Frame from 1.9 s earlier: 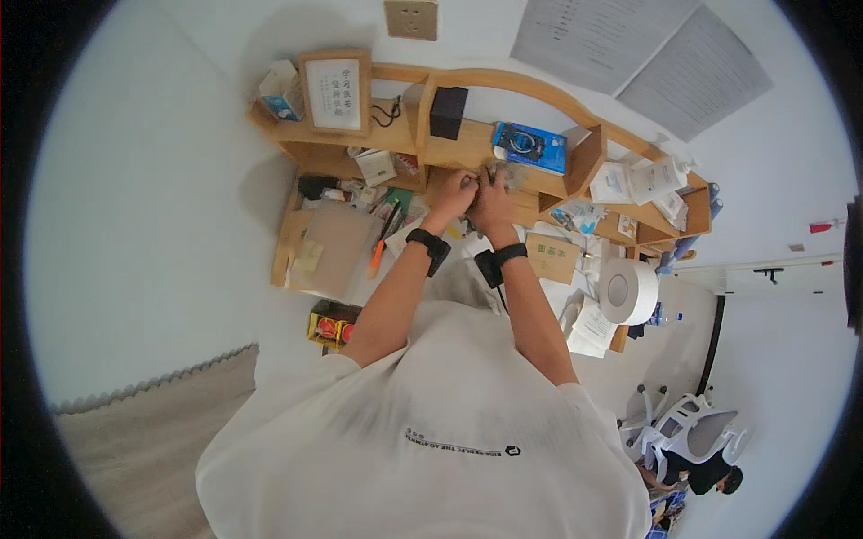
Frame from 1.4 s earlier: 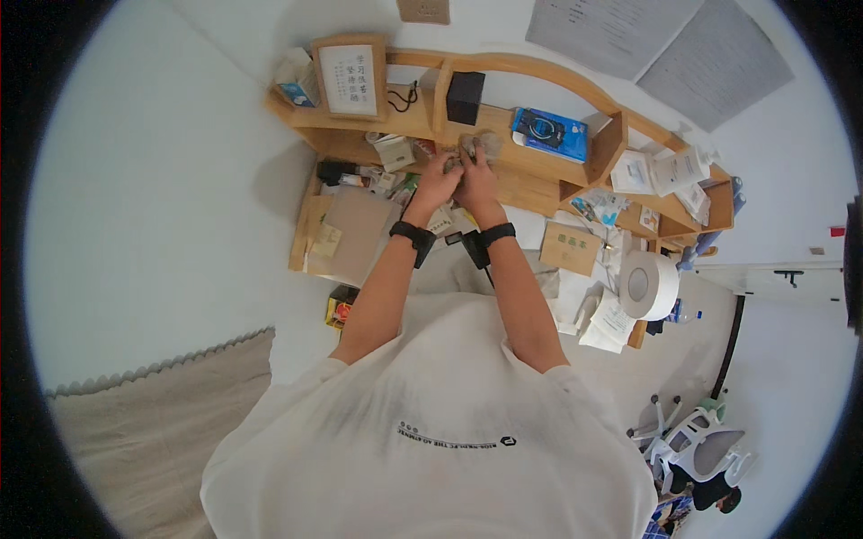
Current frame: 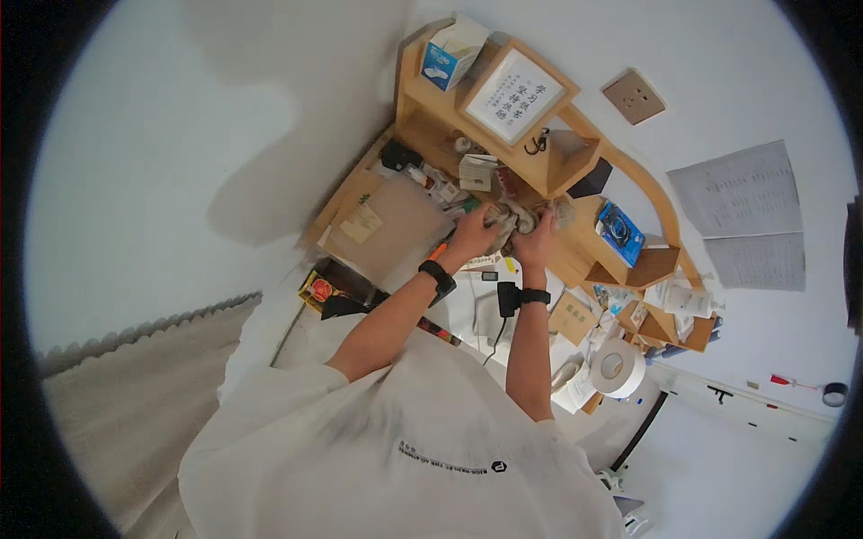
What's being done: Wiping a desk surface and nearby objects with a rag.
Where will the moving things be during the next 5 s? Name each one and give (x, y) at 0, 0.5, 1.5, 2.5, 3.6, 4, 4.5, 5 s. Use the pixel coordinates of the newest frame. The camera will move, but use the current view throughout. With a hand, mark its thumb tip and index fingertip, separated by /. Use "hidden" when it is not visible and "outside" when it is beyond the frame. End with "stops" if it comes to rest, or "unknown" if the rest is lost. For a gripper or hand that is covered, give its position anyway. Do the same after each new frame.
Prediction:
crumpled gray-brown rag: (518, 221) (513, 187) (529, 187) (510, 101) (519, 168) (530, 178) (528, 176) (508, 165)
left hand: (500, 227)/(497, 211) (494, 198)/(496, 175) (518, 191)/(516, 173) (489, 124)/(488, 108) (508, 164)/(505, 145) (519, 172)/(518, 152) (516, 170)/(523, 152) (496, 154)/(500, 143)
right hand: (518, 228)/(541, 209) (514, 213)/(535, 192) (509, 206)/(537, 190) (499, 134)/(518, 113) (494, 198)/(522, 175) (501, 203)/(531, 184) (499, 201)/(529, 185) (481, 195)/(512, 177)

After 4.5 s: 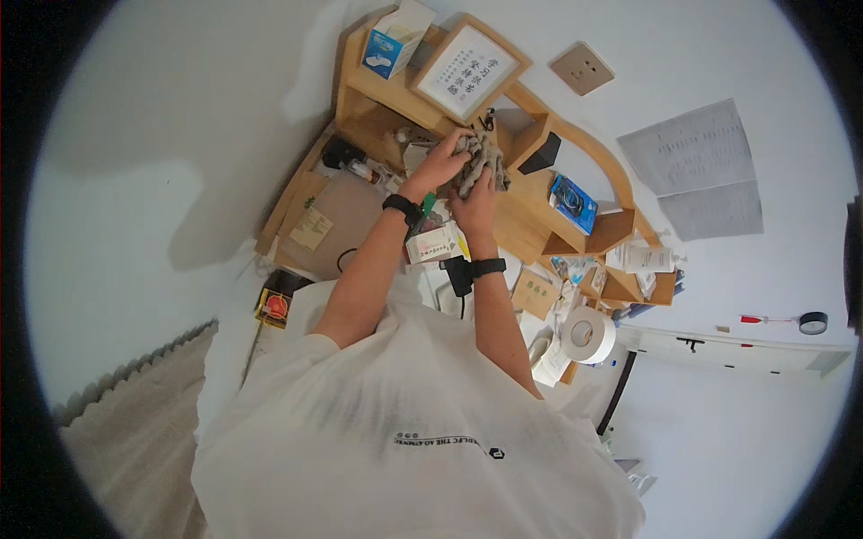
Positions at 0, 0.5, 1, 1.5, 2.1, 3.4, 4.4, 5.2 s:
crumpled gray-brown rag: (480, 159) (459, 150) (393, 111) (447, 140) (445, 140) (371, 99) (495, 205) (472, 251)
left hand: (467, 154)/(472, 136) (446, 140)/(449, 129) (382, 105)/(382, 95) (450, 146)/(440, 125) (438, 139)/(431, 125) (373, 109)/(360, 94) (492, 216)/(483, 194) (469, 246)/(466, 249)
right hand: (453, 187)/(482, 167) (434, 183)/(464, 162) (383, 153)/(404, 116) (432, 181)/(454, 147) (422, 180)/(443, 152) (372, 138)/(379, 113) (468, 236)/(492, 219) (490, 255)/(479, 250)

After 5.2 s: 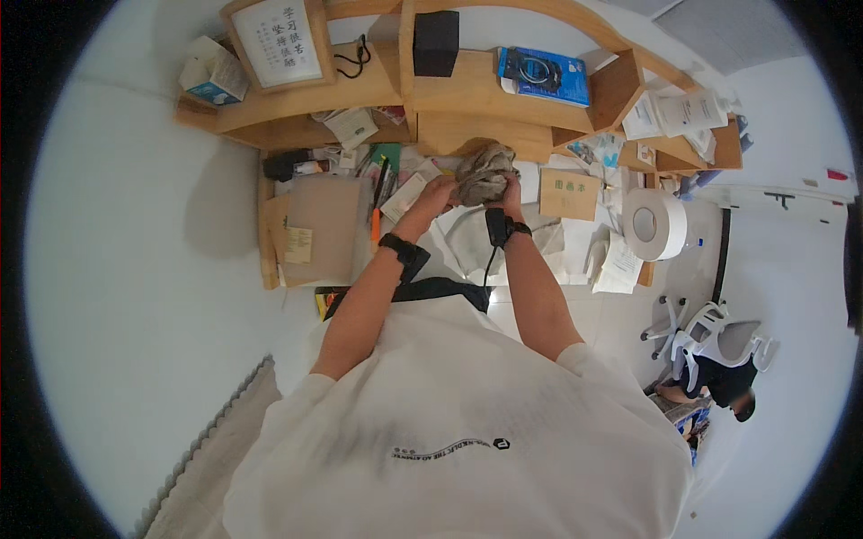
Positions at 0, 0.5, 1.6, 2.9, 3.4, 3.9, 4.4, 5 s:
crumpled gray-brown rag: (484, 174) (487, 160) (527, 207) (455, 286) (552, 276) (504, 292) (431, 281) (476, 281)
left hand: (460, 181)/(464, 182) (413, 477)/(511, 447) outside (457, 259)/(451, 255) (539, 253)/(536, 253) (494, 282)/(494, 274) (415, 278)/(405, 269) (473, 273)/(459, 264)
right hand: (505, 171)/(494, 168) (513, 160)/(499, 150) (550, 216)/(539, 204) (448, 296)/(467, 257) (547, 283)/(556, 262) (514, 303)/(519, 273) (432, 308)/(431, 271) (468, 302)/(476, 264)

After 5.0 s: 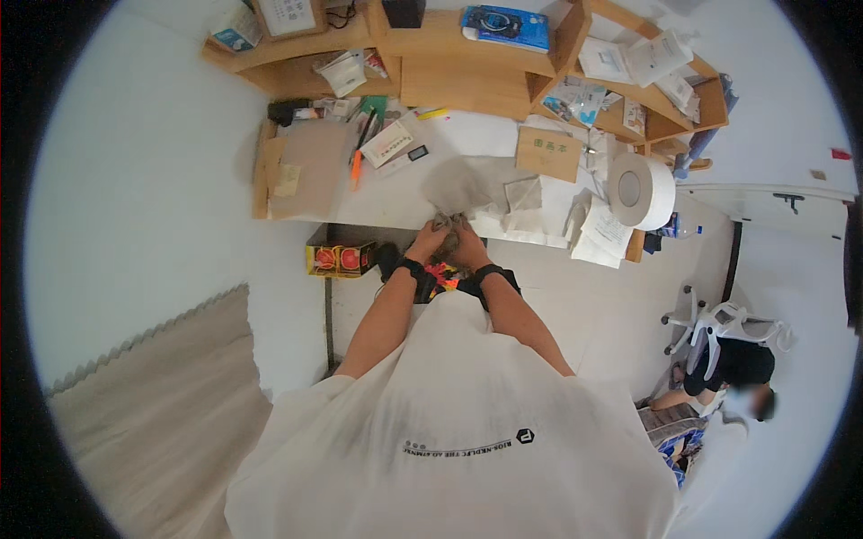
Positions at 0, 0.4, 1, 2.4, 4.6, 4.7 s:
crumpled gray-brown rag: (449, 236) (482, 255) (479, 232) (476, 241) (515, 226) (514, 224)
long grayish tissue strip: (479, 186) (483, 189) (482, 174) (466, 146) stops
left hand: (445, 226)/(435, 221) (492, 228)/(464, 218) (470, 200)/(450, 179) (469, 241)/(465, 223) (516, 233)/(508, 213) (513, 233)/(505, 213)
right hand: (438, 254)/(448, 218) (476, 257)/(483, 219) (481, 247)/(484, 225) (475, 250)/(488, 229) (510, 240)/(523, 217) (508, 240)/(521, 216)

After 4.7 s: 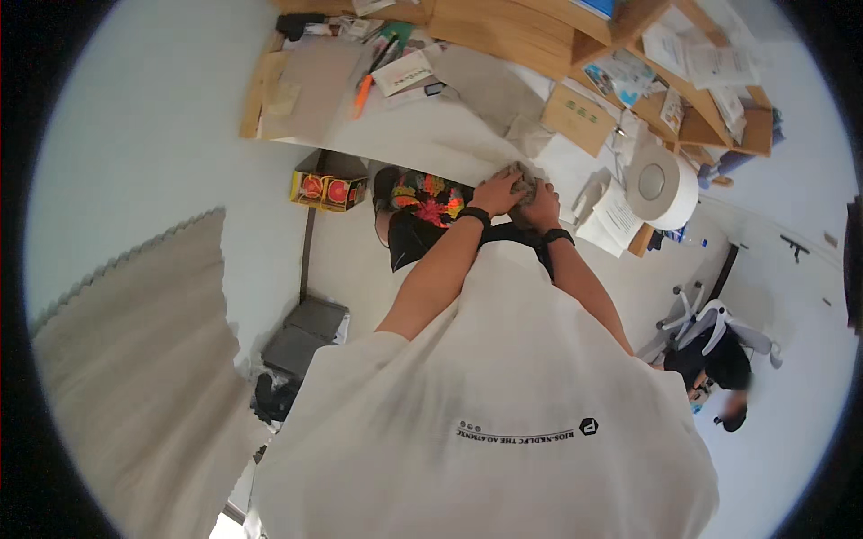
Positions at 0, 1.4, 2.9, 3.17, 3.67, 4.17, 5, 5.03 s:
crumpled gray-brown rag: (525, 187) (450, 180) (483, 189) (443, 158) (371, 135) (431, 145) (522, 188) (514, 184)
left hand: (522, 196)/(518, 174) (405, 154)/(391, 150) (404, 154)/(398, 158) (401, 156)/(399, 157) (394, 155)/(377, 134) (460, 174)/(440, 153) (514, 204)/(513, 186) (504, 199)/(503, 182)
right hand: (515, 202)/(533, 181) (448, 198)/(469, 182) (472, 197)/(489, 196) (430, 172)/(458, 161) (373, 166)/(383, 139) (426, 184)/(441, 162) (511, 204)/(529, 189) (503, 201)/(522, 185)

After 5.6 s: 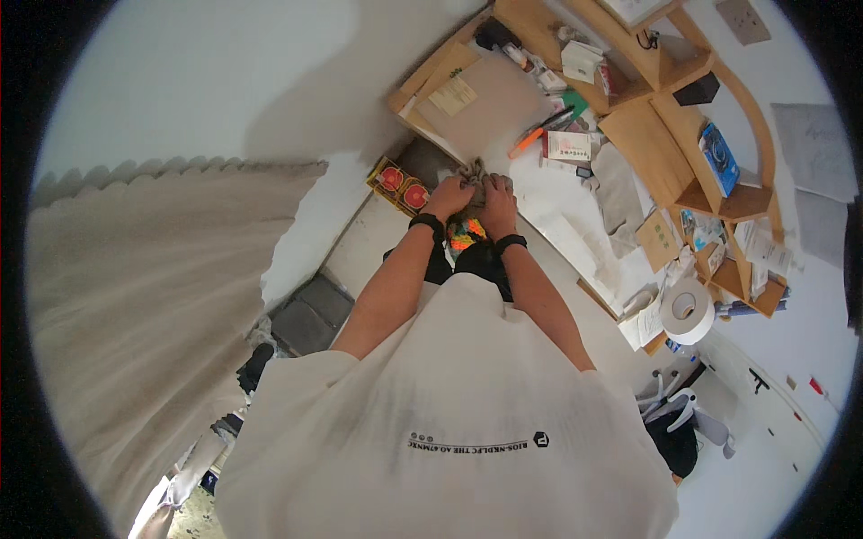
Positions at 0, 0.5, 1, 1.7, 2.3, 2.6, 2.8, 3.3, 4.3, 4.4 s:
crumpled gray-brown rag: (475, 183) (510, 210) (564, 248) (509, 191) (506, 181) (554, 223) (579, 251) (530, 210) (587, 262) (574, 250)
left hand: (472, 190)/(465, 182) (512, 213)/(501, 188) (561, 249)/(547, 229) (516, 198)/(498, 178) (533, 207)/(520, 180) (569, 246)/(560, 224) (590, 274)/(585, 254) (531, 227)/(525, 205) (584, 277)/(583, 252) (574, 268)/(572, 243)
right hand: (480, 204)/(488, 179) (510, 231)/(516, 199) (561, 267)/(560, 236) (522, 211)/(513, 183) (519, 214)/(524, 187) (560, 248)/(565, 226) (581, 275)/(589, 253) (529, 232)/(534, 208) (578, 282)/(588, 258) (570, 273)/(578, 248)

